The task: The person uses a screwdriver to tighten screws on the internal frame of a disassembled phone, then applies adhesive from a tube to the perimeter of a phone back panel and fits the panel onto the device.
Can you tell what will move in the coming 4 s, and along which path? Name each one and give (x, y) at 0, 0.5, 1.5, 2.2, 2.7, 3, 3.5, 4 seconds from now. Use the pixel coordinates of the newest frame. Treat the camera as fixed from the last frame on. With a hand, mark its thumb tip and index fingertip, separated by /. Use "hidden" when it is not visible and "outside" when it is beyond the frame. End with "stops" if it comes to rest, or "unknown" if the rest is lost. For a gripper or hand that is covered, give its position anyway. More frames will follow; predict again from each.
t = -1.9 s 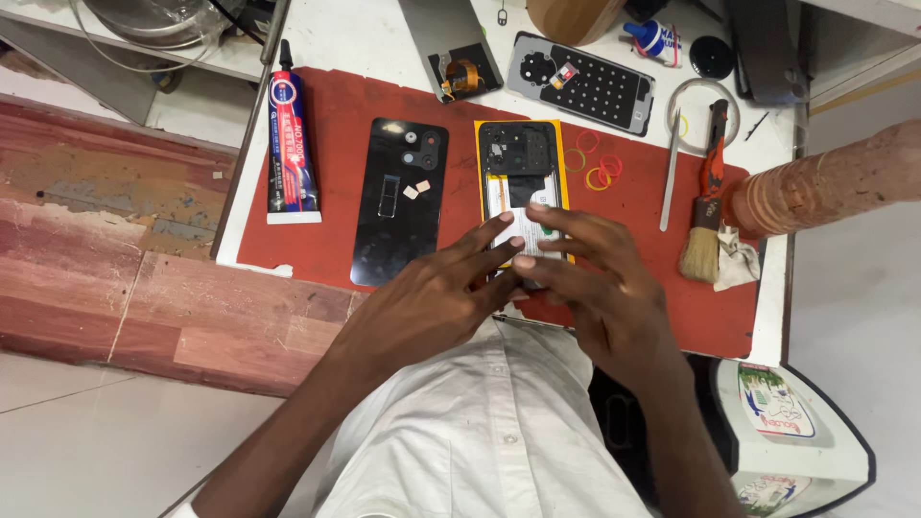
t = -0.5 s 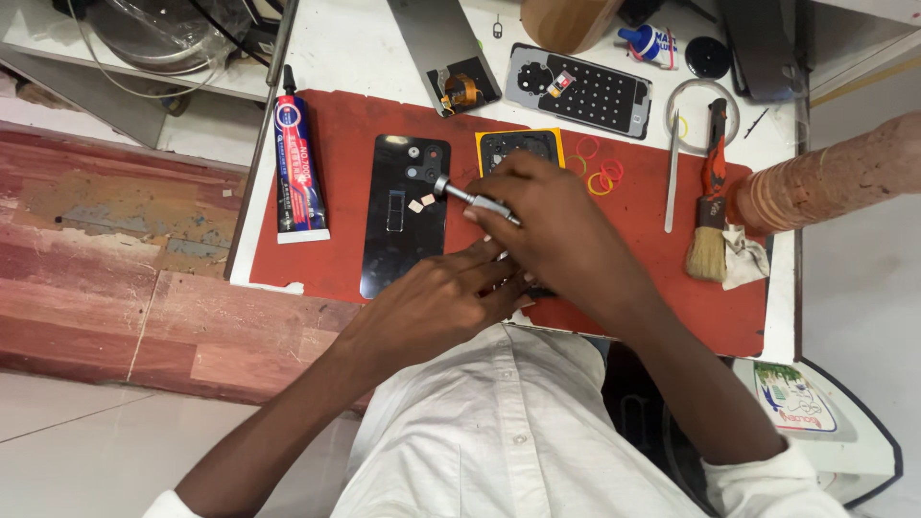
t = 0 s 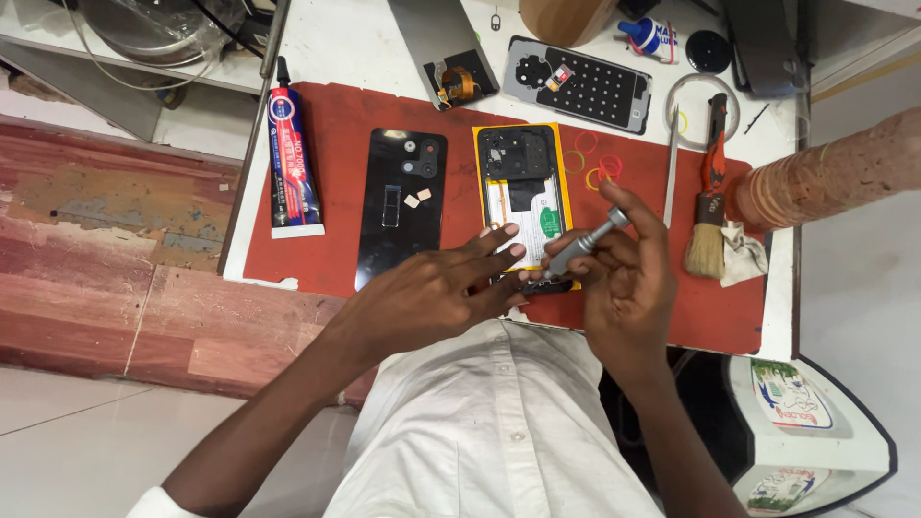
silver precision screwdriver: (583, 243) (572, 262) (527, 286) (537, 282) (547, 280) (546, 278) (540, 283) (540, 286)
left hand: (505, 310)/(515, 282) (509, 310)/(506, 283) (490, 298)/(498, 284) (496, 300)/(507, 277) (502, 303)/(524, 268) (503, 305)/(519, 271) (498, 311)/(510, 295) (482, 297)/(511, 275)
right hand: (579, 252)/(610, 189) (581, 265)/(600, 217) (542, 279)/(530, 279) (548, 268)/(543, 261) (569, 263)/(551, 257) (569, 265)/(554, 258) (560, 272)/(546, 264) (569, 271)/(549, 275)

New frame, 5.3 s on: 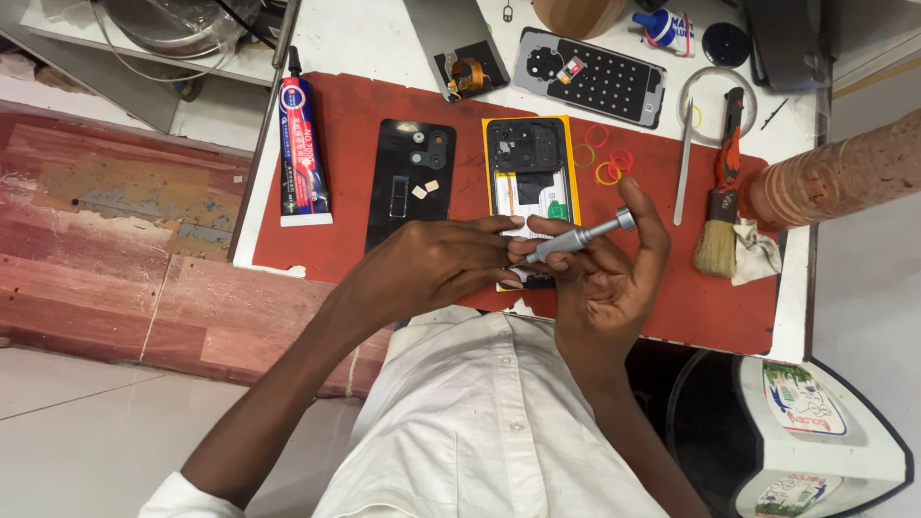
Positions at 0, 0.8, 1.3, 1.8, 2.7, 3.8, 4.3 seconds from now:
silver precision screwdriver: (578, 237) (599, 223) (558, 216) (556, 217) (553, 224) (514, 262) (514, 247)
left hand: (503, 285)/(512, 270) (488, 250)/(509, 239) (485, 231)/(501, 214) (484, 230)/(499, 216) (484, 231)/(499, 215) (480, 227)/(492, 214) (475, 223)/(488, 215)
right hand: (570, 251)/(627, 192) (582, 225)/(653, 170) (524, 221)/(583, 151) (526, 224)/(581, 153) (521, 240)/(576, 168) (551, 266)/(507, 238) (549, 265)/(508, 240)

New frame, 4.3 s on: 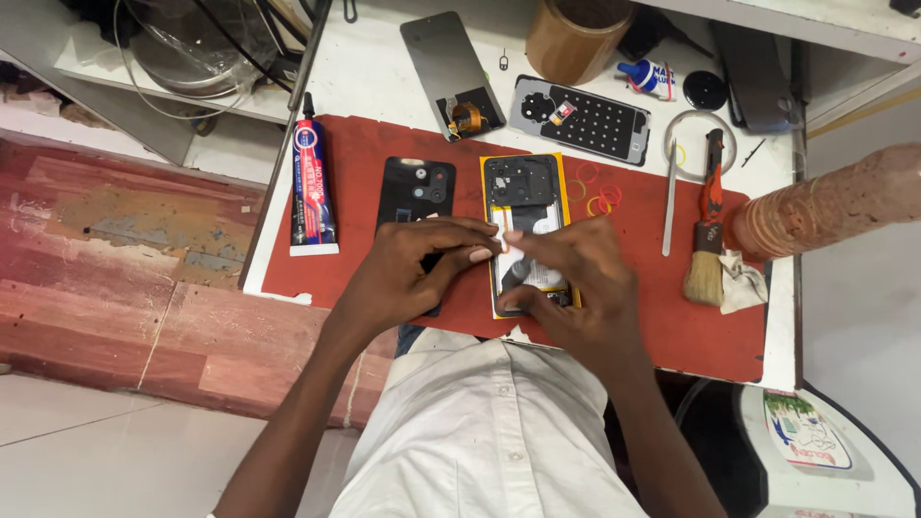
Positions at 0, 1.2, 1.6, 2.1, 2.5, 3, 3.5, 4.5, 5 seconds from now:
silver precision screwdriver: (515, 275) (510, 285) (566, 221) (551, 221) (580, 222) (638, 257) (638, 267) stops
left hand: (478, 252)/(490, 244) (481, 260)/(489, 249) (490, 265)/(496, 250) (492, 267)/(497, 254) (495, 278)/(497, 234) (502, 309)/(513, 251) (495, 327)/(512, 263) stops
right hand: (549, 292)/(510, 268) (517, 289)/(501, 260) (557, 227)/(614, 165) (534, 231)/(594, 169) (569, 232)/(637, 176) (632, 256)/(688, 212) (624, 270)/(689, 222) (630, 268)/(685, 218) (629, 262)/(686, 223)

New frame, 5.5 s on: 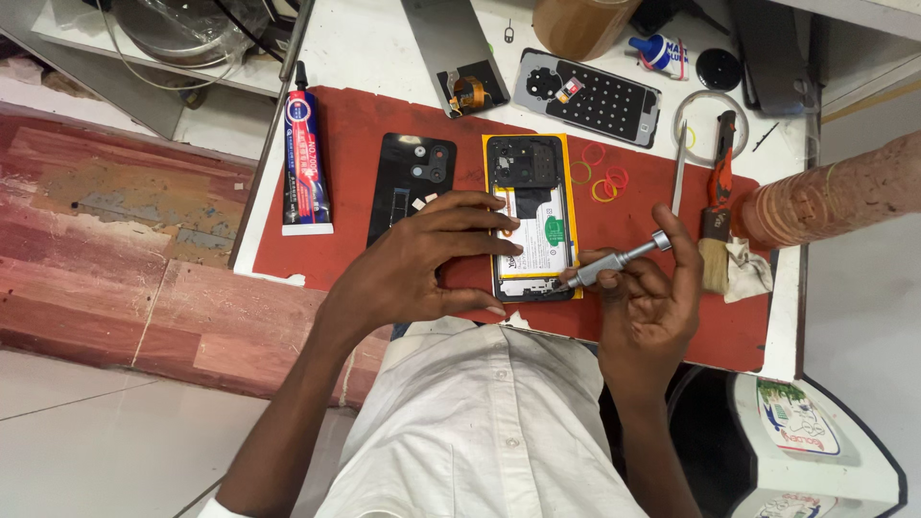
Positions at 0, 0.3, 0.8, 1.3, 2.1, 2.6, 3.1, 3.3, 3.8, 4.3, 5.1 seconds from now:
silver precision screwdriver: (614, 262) (611, 265) (612, 262) (616, 265) (570, 287) (567, 295) (568, 288) (563, 294) (568, 290) stops
left hand: (493, 312)/(514, 250) (527, 326)/(525, 262) (548, 307)/(540, 265) (548, 308)/(542, 264) stops
right hand: (607, 267)/(661, 215) (608, 274)/(658, 215) (598, 267)/(657, 213) (605, 269)/(661, 219) (590, 288)/(590, 256) (601, 296)/(584, 284) (580, 285)/(583, 258) (577, 289)/(578, 281) (596, 280)/(583, 262) (591, 278)/(574, 269) (585, 287)/(589, 257)

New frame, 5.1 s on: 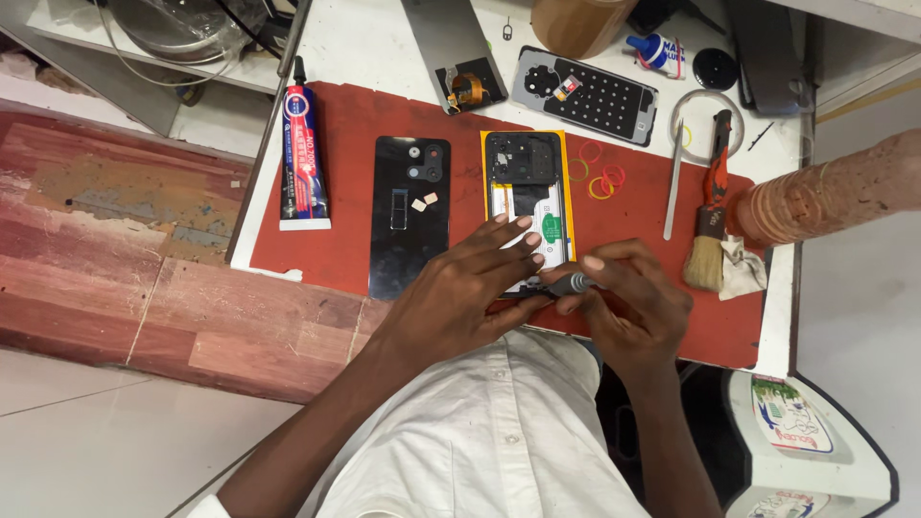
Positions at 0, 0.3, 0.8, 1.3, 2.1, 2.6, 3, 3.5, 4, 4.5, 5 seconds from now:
silver precision screwdriver: (568, 285) (597, 265) (578, 252) (578, 255) (610, 249) (609, 247) (606, 243) (602, 246) (595, 254) (596, 260) (601, 227)
left hand: (540, 307)/(541, 263) (544, 307)/(542, 262) (534, 314)/(537, 228) (533, 314)/(532, 250) (527, 291)/(531, 273) (522, 263)/(515, 249) (509, 251)/(523, 241) (503, 245)/(526, 231) (506, 240)/(527, 217) (499, 244)/(521, 222) (509, 246)/(519, 237)
right hand: (584, 283)/(588, 253) (586, 273)/(627, 227) (566, 259)/(611, 200) (568, 263)/(615, 204) (597, 255)/(667, 203) (598, 254)/(658, 205) (592, 252)/(652, 202) (590, 253)/(644, 211) (589, 263)/(643, 226) (586, 269)/(643, 231) (585, 231)/(661, 197)

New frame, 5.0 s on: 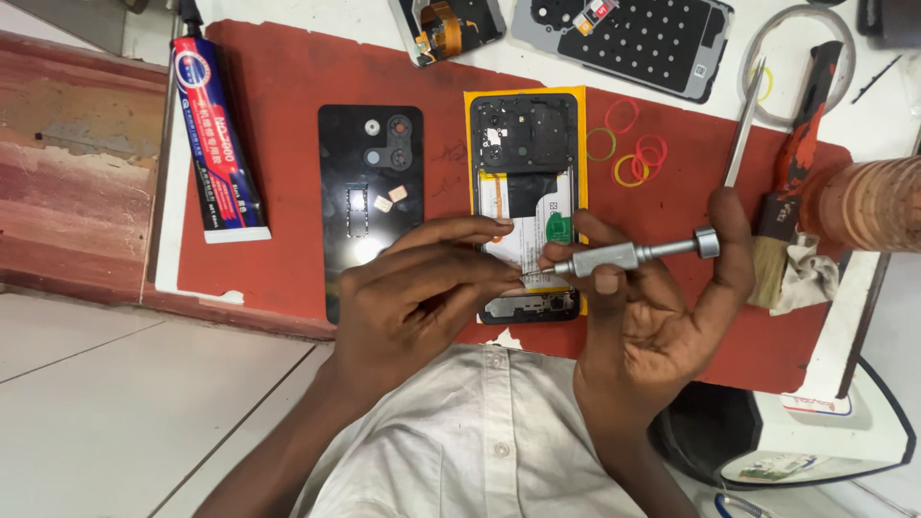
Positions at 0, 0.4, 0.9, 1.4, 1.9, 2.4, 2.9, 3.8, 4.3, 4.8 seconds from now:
silver precision screwdriver: (627, 256) (628, 254) (624, 276) (671, 283) (643, 300) (572, 308) (635, 290) (585, 303) (565, 315) (507, 353)
left hand: (499, 278)/(513, 269) (508, 275)/(514, 264) (514, 285)/(518, 267) (503, 294)/(517, 236) (508, 295)/(523, 228) (500, 282)/(514, 224) (514, 290)/(427, 137) (504, 291)/(406, 125) (499, 291)/(437, 136) (499, 292)/(451, 151)
right hand: (604, 268)/(720, 216) (604, 262)/(727, 216) (595, 281)/(726, 241) (643, 287)/(780, 260) (623, 307)/(741, 257) (559, 311)/(639, 265) (637, 315)/(729, 239) (557, 308)/(647, 257) (553, 311)/(627, 277) (513, 356)/(496, 376)

